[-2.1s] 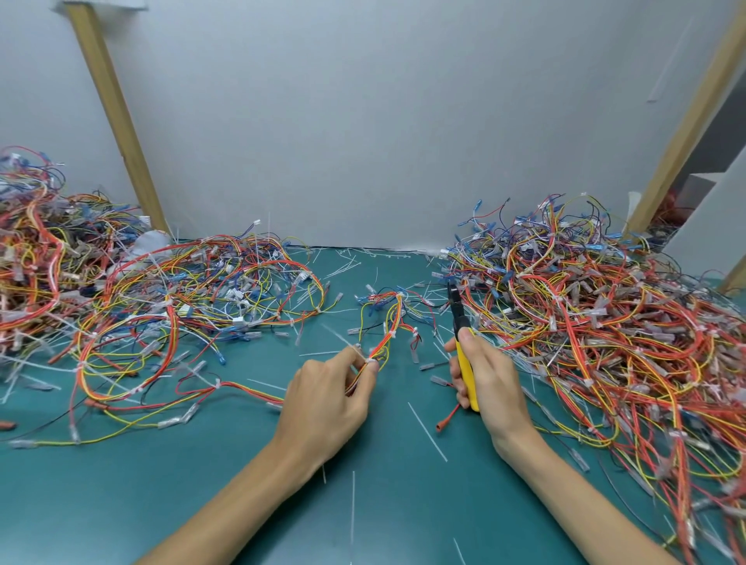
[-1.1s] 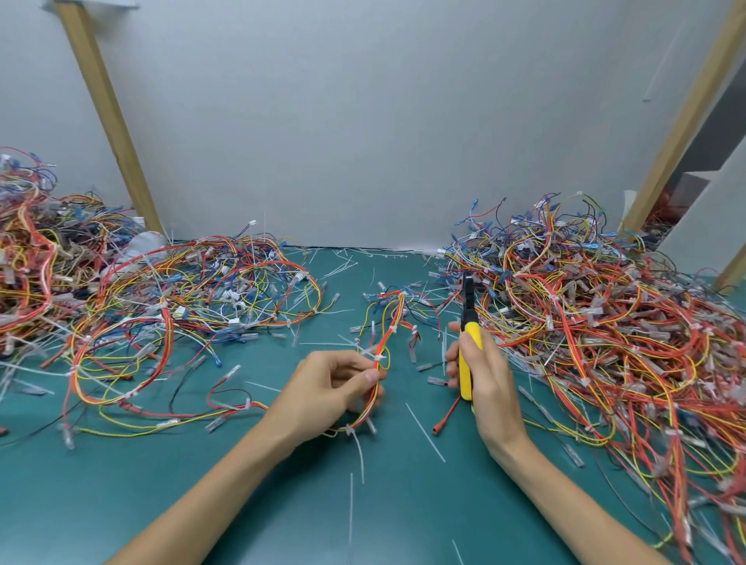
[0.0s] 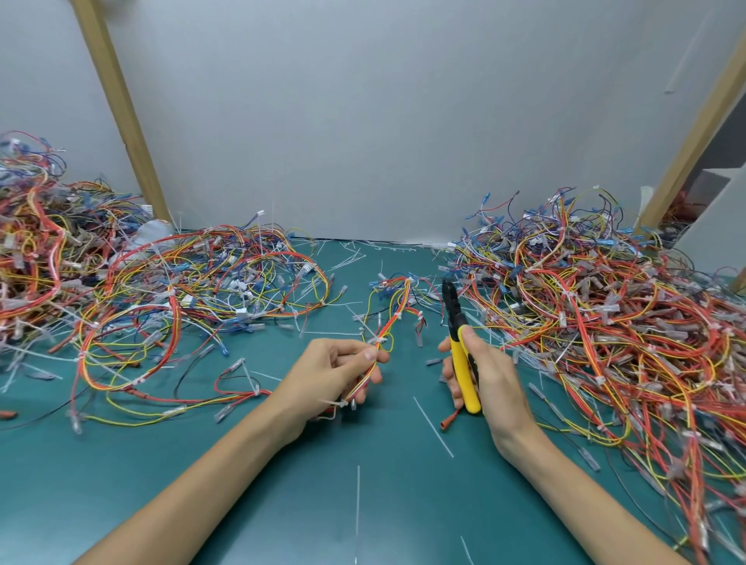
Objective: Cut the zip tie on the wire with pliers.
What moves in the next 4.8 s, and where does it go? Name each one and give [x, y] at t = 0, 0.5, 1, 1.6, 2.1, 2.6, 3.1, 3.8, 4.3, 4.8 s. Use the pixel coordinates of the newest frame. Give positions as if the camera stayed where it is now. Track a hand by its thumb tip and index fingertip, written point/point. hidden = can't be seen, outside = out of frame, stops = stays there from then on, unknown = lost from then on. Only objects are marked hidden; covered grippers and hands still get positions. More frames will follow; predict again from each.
yellow and black cutting pliers: [459, 343] [452, 336] [434, 354] [423, 362] [420, 367] [423, 370] [439, 368] [429, 378] [420, 368] [419, 366]
left hand: [373, 351]/[386, 363] [369, 350]/[376, 362] [367, 353]/[364, 368] [368, 364]/[363, 380] [368, 368]/[366, 383] [373, 365]/[370, 380] [399, 363]/[384, 342] [383, 343]/[387, 359] [377, 342]/[384, 357] [376, 349]/[378, 362]
right hand: [464, 327]/[435, 349] [438, 340]/[445, 356] [447, 380]/[449, 339] [436, 389]/[433, 346] [429, 393]/[429, 353] [432, 395]/[427, 360] [422, 371]/[428, 392] [425, 357]/[421, 399] [415, 370]/[426, 382] [409, 377]/[422, 372]

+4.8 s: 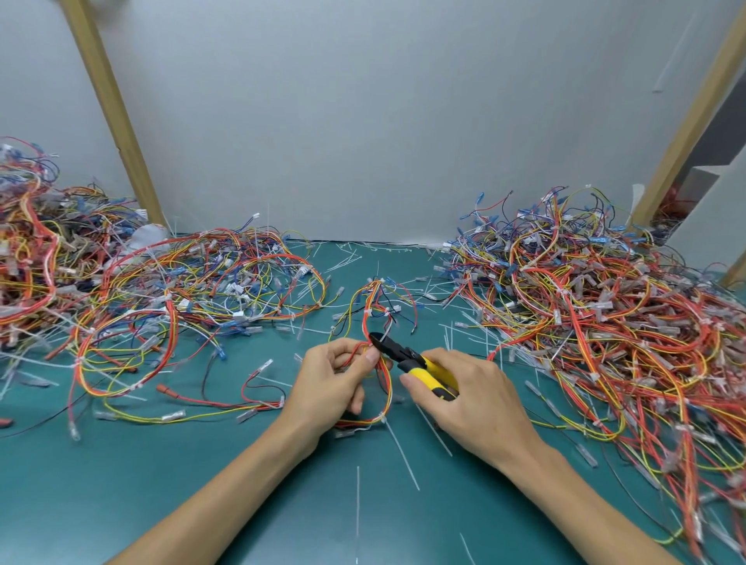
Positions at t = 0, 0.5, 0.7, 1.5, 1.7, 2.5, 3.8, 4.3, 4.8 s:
yellow and black cutting pliers: [416, 366] [415, 366] [419, 368] [426, 390] [421, 394] [424, 388] [412, 368] stops
right hand: [406, 377]/[419, 371] [405, 377]/[410, 366] [409, 378]/[434, 384] [414, 362]/[428, 411] [414, 362]/[412, 420] [409, 376]/[397, 395] [409, 371]/[426, 391] [408, 375]/[426, 385] [410, 377]/[423, 378]

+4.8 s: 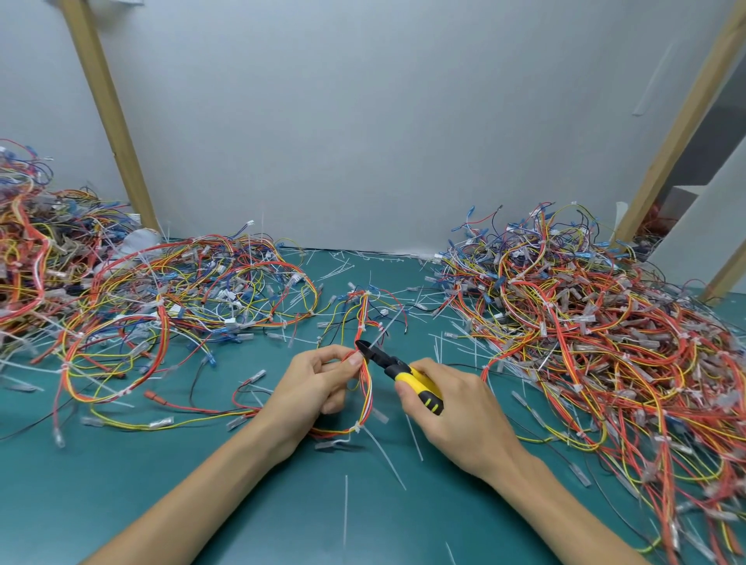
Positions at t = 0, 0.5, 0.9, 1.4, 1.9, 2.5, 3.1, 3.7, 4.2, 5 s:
yellow and black cutting pliers: [403, 375] [404, 375] [404, 374] [416, 365] [430, 352] [443, 344] [448, 342] [436, 347] [436, 348] [428, 353]
red and yellow zip-tied wire harness: [364, 367] [362, 370] [358, 369] [362, 363] [371, 389] [384, 356] [396, 368] [381, 352] [370, 351] [366, 347]
left hand: [363, 356]/[363, 368] [362, 358]/[362, 370] [358, 356]/[365, 371] [362, 355]/[370, 361] [337, 374]/[350, 372] [384, 374]/[379, 383] [386, 384]/[387, 395] [372, 362]/[369, 372] [367, 358]/[356, 370] [365, 357]/[357, 361]
right hand: [400, 386]/[412, 388] [398, 386]/[403, 378] [398, 392]/[398, 364] [411, 372]/[417, 376] [424, 361]/[427, 345] [435, 351]/[437, 343] [439, 347]/[440, 346] [430, 350]/[434, 372] [432, 353]/[430, 369] [424, 360]/[424, 370]

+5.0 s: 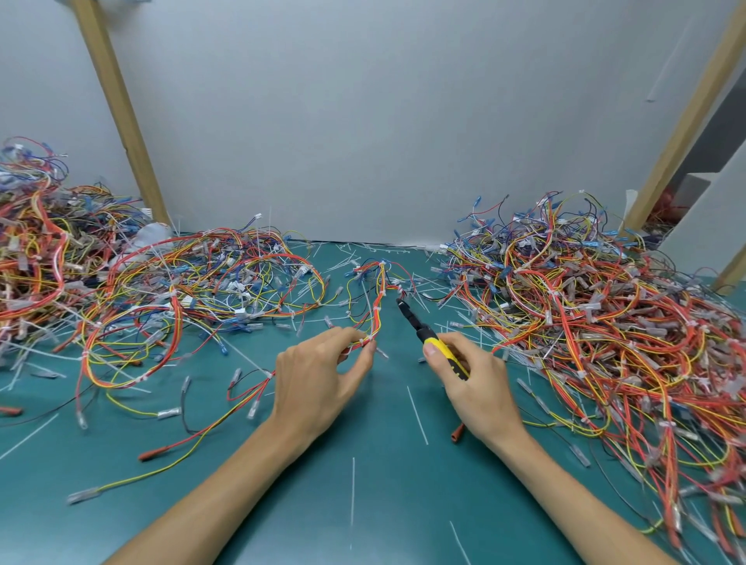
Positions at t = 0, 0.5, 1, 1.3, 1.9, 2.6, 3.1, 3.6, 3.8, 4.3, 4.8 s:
yellow and black cutting pliers: [432, 340] [430, 347] [424, 348] [421, 350] [417, 359] [416, 363] [409, 367] [409, 369] [413, 363] [418, 378] [413, 358]
right hand: [429, 346]/[429, 357] [429, 364]/[434, 329] [423, 364]/[427, 327] [420, 367]/[422, 329] [412, 374]/[417, 355] [409, 373]/[425, 368] [404, 382]/[415, 366] [402, 377]/[425, 379] [409, 364]/[432, 387] [415, 353]/[412, 397] [407, 368]/[410, 353]

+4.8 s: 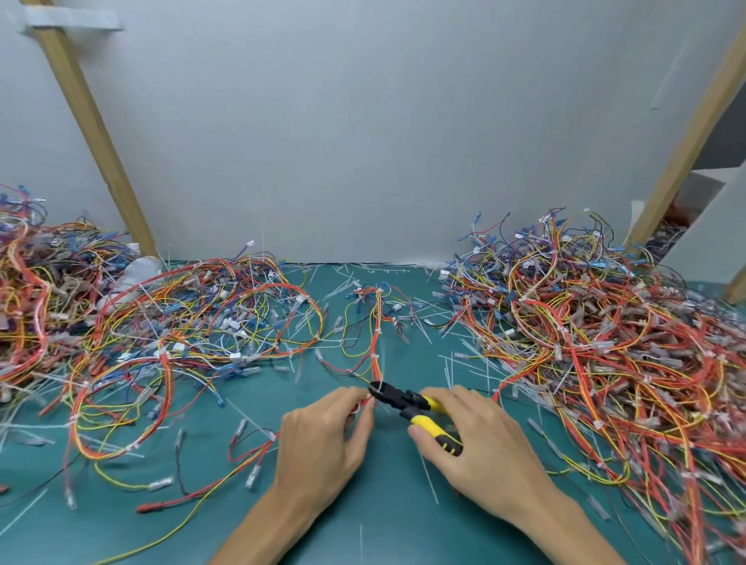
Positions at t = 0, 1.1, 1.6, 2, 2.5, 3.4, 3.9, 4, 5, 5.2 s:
yellow and black cutting pliers: [420, 412] [418, 417] [418, 416] [415, 421] [415, 419] [423, 423] [425, 421] [424, 421] [425, 414] [456, 383]
right hand: [415, 429]/[416, 403] [414, 424]/[429, 435] [415, 423]/[433, 440] [410, 436]/[417, 425] [410, 435]/[420, 424] [418, 425]/[451, 451] [421, 424]/[447, 447] [420, 427]/[438, 439] [418, 423]/[444, 428] [448, 389]/[469, 413]

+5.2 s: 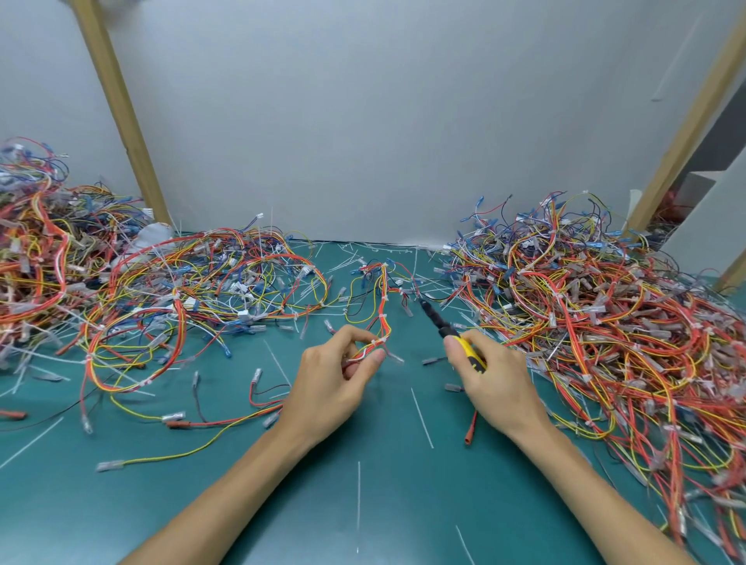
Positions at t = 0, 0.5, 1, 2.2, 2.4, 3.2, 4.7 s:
yellow and black cutting pliers: [453, 337] [466, 336] [458, 339] [437, 346] [423, 344] [443, 352] [418, 365]
red and yellow zip-tied wire harness: [382, 338] [414, 356] [407, 379] [414, 357] [404, 357] [398, 350] [377, 367]
left hand: [380, 349]/[379, 347] [367, 368]/[409, 320] [329, 412]/[330, 401] [391, 396]/[399, 386] [401, 377]/[413, 373] [380, 363]/[397, 363] [384, 374]/[380, 377]
right hand: [446, 340]/[464, 367] [466, 326]/[451, 352] [457, 332]/[446, 358] [435, 337]/[420, 351] [419, 347]/[412, 357] [447, 337]/[423, 354] [421, 387]/[424, 355]

